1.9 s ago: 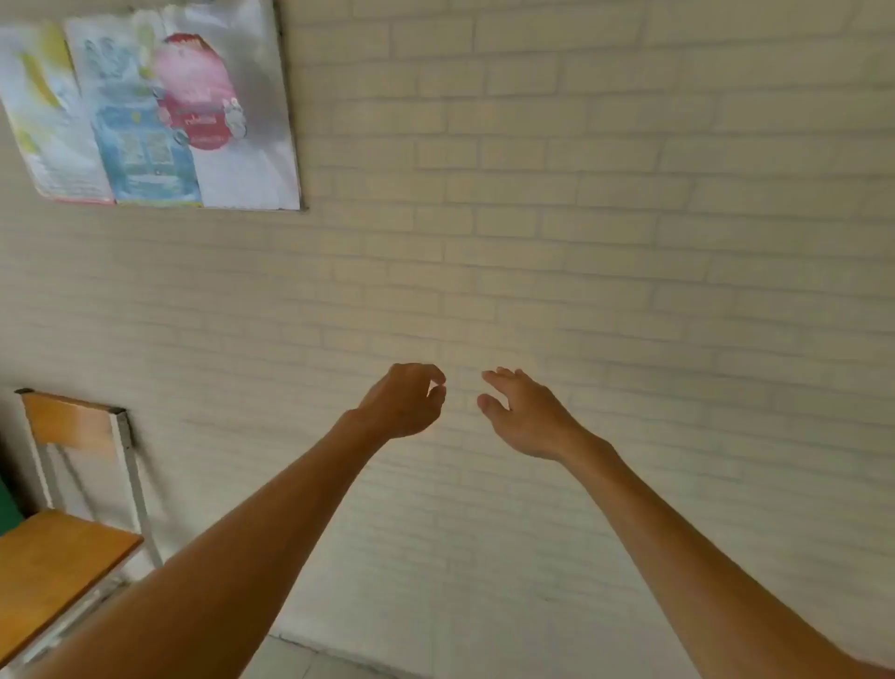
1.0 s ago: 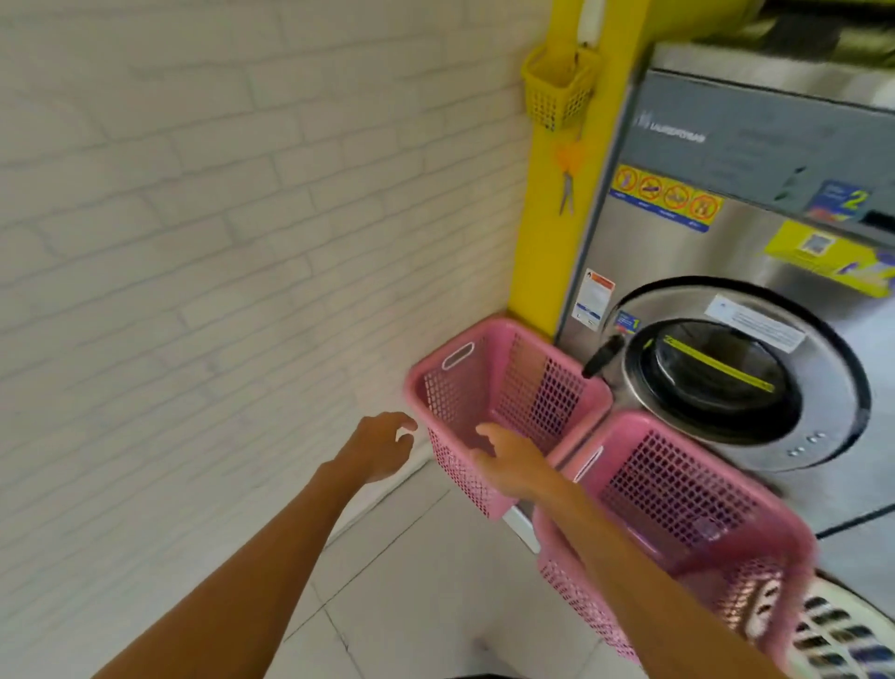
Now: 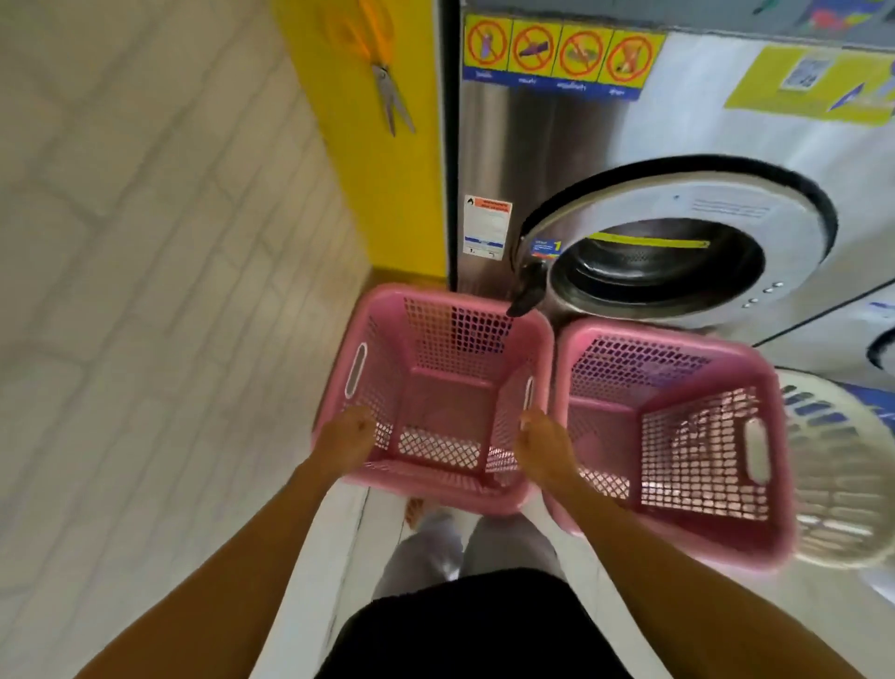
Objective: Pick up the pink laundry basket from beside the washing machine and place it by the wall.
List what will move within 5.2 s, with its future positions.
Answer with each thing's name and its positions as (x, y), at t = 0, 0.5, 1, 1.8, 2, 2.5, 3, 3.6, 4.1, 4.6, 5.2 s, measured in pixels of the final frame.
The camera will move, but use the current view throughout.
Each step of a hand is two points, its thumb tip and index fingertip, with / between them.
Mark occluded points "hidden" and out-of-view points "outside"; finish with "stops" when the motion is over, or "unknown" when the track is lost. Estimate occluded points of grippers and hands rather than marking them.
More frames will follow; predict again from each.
pink laundry basket: (436, 399) (440, 395) (440, 395) (436, 424) (424, 433) (418, 473) (429, 547) outside outside outside outside
left hand: (366, 418)/(373, 427) (364, 382)/(363, 369) (357, 374)/(361, 345) (340, 393)/(353, 358) (339, 412)/(343, 364) (325, 452)/(313, 393) (320, 593)/(272, 515) outside outside unknown
right hand: (528, 433)/(518, 432) (534, 423)/(543, 411) (526, 414)/(551, 405) (540, 427)/(559, 411) (537, 437)/(561, 422) (537, 456)/(560, 418) (544, 512)/(551, 451) outside/(470, 631) outside outside outside

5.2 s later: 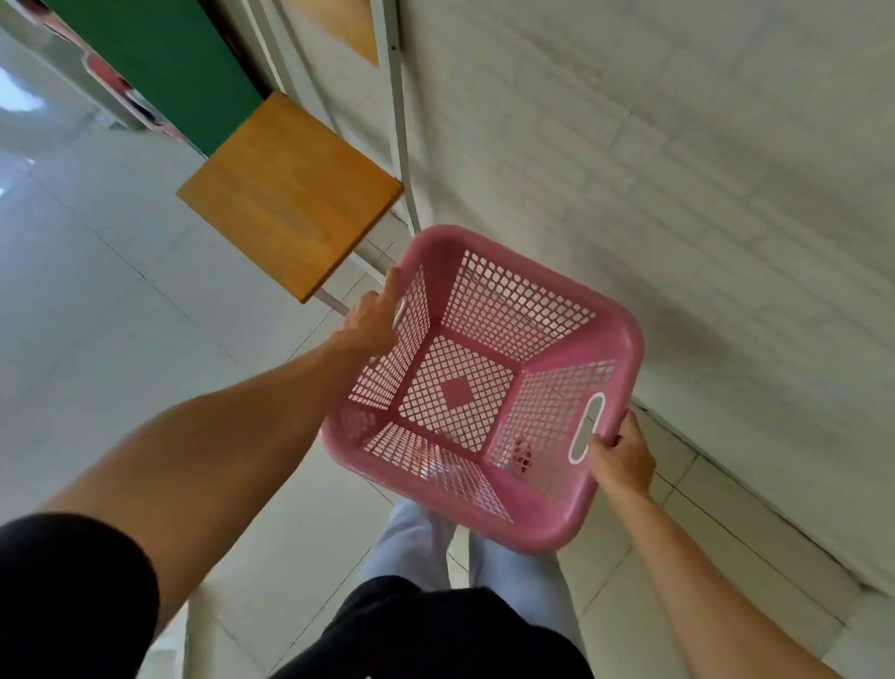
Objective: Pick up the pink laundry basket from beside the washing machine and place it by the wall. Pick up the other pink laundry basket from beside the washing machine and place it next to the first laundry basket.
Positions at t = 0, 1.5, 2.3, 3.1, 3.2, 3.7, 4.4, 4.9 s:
pink laundry basket: (478, 385) (472, 336) (494, 312) stops
left hand: (414, 321)/(402, 271) (427, 290)/(441, 254) (571, 447)/(605, 431) outside outside outside outside outside
right hand: (598, 441)/(605, 416) (538, 380)/(557, 372) (648, 521)/(679, 504) outside outside outside outside outside

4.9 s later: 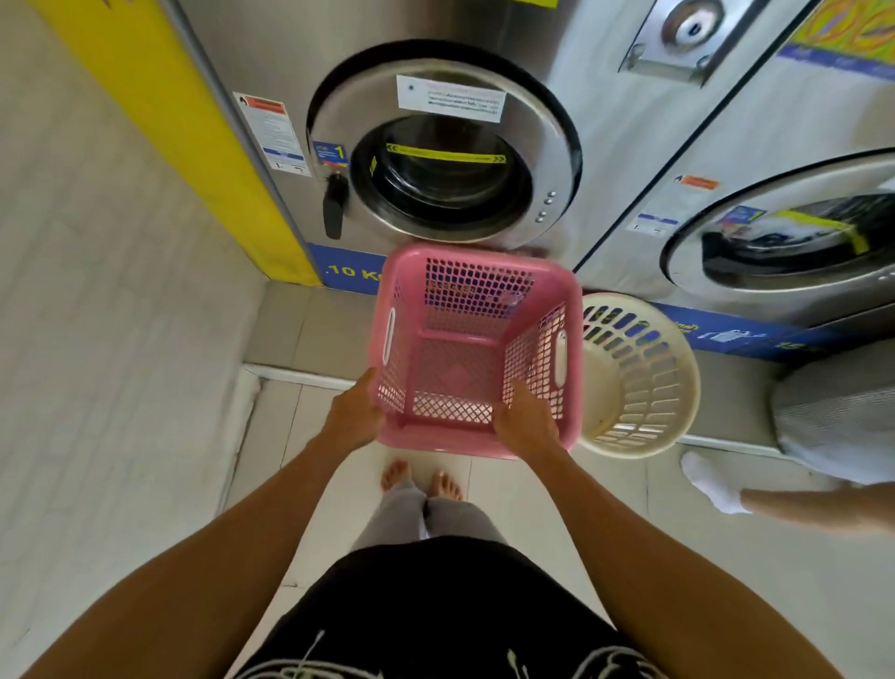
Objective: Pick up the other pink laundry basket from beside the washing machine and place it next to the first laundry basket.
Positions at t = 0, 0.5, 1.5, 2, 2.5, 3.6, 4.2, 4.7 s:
pink laundry basket: (475, 350) (475, 358) (422, 402) (312, 530) outside outside outside outside
left hand: (390, 399)/(389, 372) (395, 373)/(380, 336) (319, 430)/(276, 405) outside outside outside outside outside
right hand: (506, 406)/(508, 394) (530, 376)/(545, 347) (498, 356)/(498, 312) (356, 430)/(316, 402) outside outside outside outside

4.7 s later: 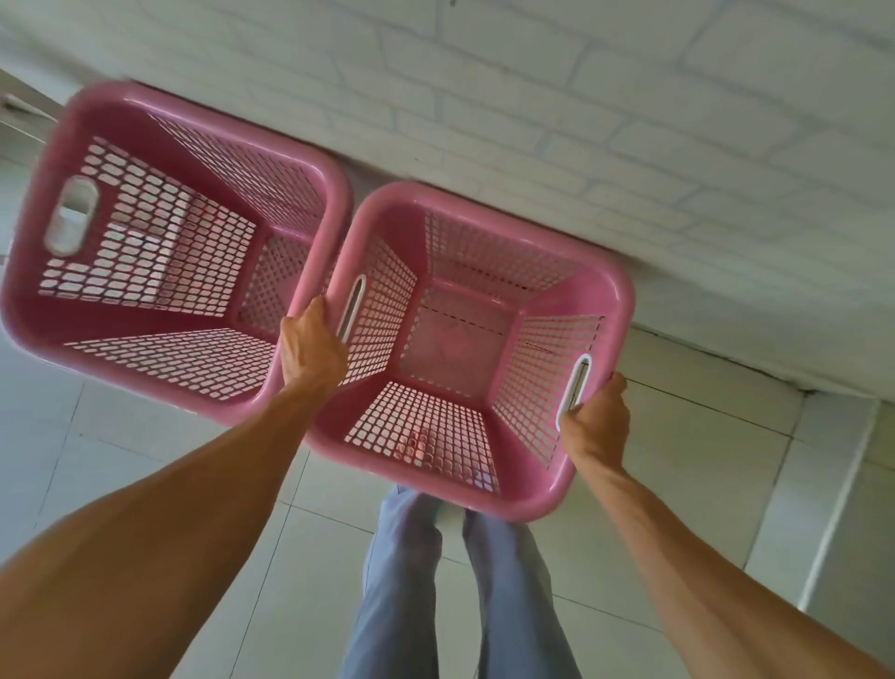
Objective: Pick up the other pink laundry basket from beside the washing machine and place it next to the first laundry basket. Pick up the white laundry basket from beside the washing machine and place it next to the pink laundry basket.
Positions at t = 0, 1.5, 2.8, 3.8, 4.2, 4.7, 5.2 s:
pink laundry basket: (468, 350) (422, 274) stops
round white laundry basket: outside outside outside outside outside outside (770, 535)
left hand: (324, 330)/(328, 315) outside outside outside outside outside/(833, 642) (673, 489)/(684, 438)
right hand: (577, 411)/(603, 386) outside outside outside outside outside (877, 628)/outside

